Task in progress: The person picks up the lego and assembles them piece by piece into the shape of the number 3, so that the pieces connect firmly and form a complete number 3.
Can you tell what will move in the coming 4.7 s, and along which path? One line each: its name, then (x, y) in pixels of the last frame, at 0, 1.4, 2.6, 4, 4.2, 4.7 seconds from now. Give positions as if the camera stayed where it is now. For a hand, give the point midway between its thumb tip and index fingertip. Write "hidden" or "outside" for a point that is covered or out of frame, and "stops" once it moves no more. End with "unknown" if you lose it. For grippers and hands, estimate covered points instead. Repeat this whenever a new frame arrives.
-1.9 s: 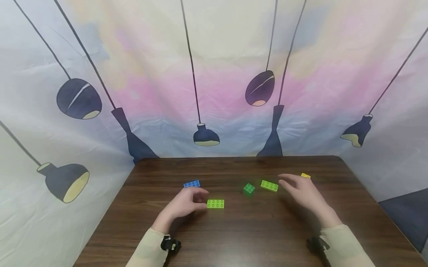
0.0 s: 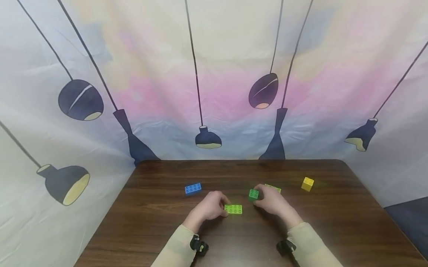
dark green square lego brick: (253, 195) (255, 197) (249, 198) (240, 203) stops
right hand: (249, 198) (251, 199) (245, 201) (234, 207) stops

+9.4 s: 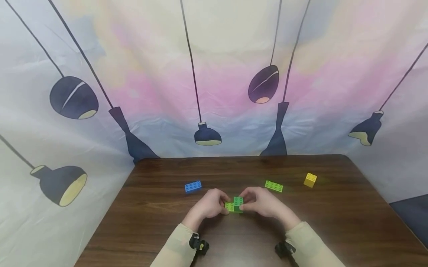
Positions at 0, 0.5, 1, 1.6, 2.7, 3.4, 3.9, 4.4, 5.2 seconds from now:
left hand: (224, 208) (224, 209) (224, 209) (224, 209) (224, 209) (225, 208) (218, 193) (197, 178) (191, 186)

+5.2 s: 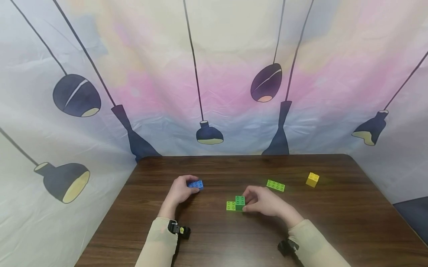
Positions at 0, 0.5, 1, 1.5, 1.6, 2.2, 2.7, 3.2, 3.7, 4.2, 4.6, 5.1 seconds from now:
blue rectangular lego brick: (196, 185) (196, 188) (196, 189) (196, 188) (196, 188) (196, 188) (196, 188) (207, 185) (218, 189) (225, 191) (231, 194) (233, 195)
left hand: (193, 184) (192, 188) (194, 190) (194, 189) (194, 189) (194, 188) (194, 188) (207, 186) (219, 189) (226, 191) (232, 196) (234, 197)

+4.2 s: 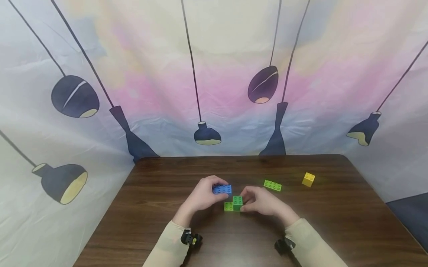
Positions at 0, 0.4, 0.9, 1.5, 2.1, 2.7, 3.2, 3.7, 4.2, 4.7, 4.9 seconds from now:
blue rectangular lego brick: (223, 191) (229, 194) (231, 195) (233, 196) stops
left hand: (223, 191) (229, 196) (232, 197) (233, 199) stops

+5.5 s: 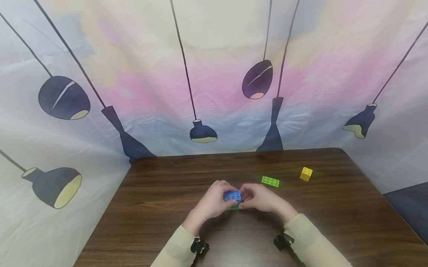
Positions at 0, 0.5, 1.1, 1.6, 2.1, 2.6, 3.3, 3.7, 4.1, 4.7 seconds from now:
left hand: (232, 199) (232, 199) (225, 197) (219, 198) stops
right hand: (234, 204) (234, 204) (234, 203) (233, 203) (234, 203) (234, 204) (233, 204) (236, 201) (246, 190) (273, 178)

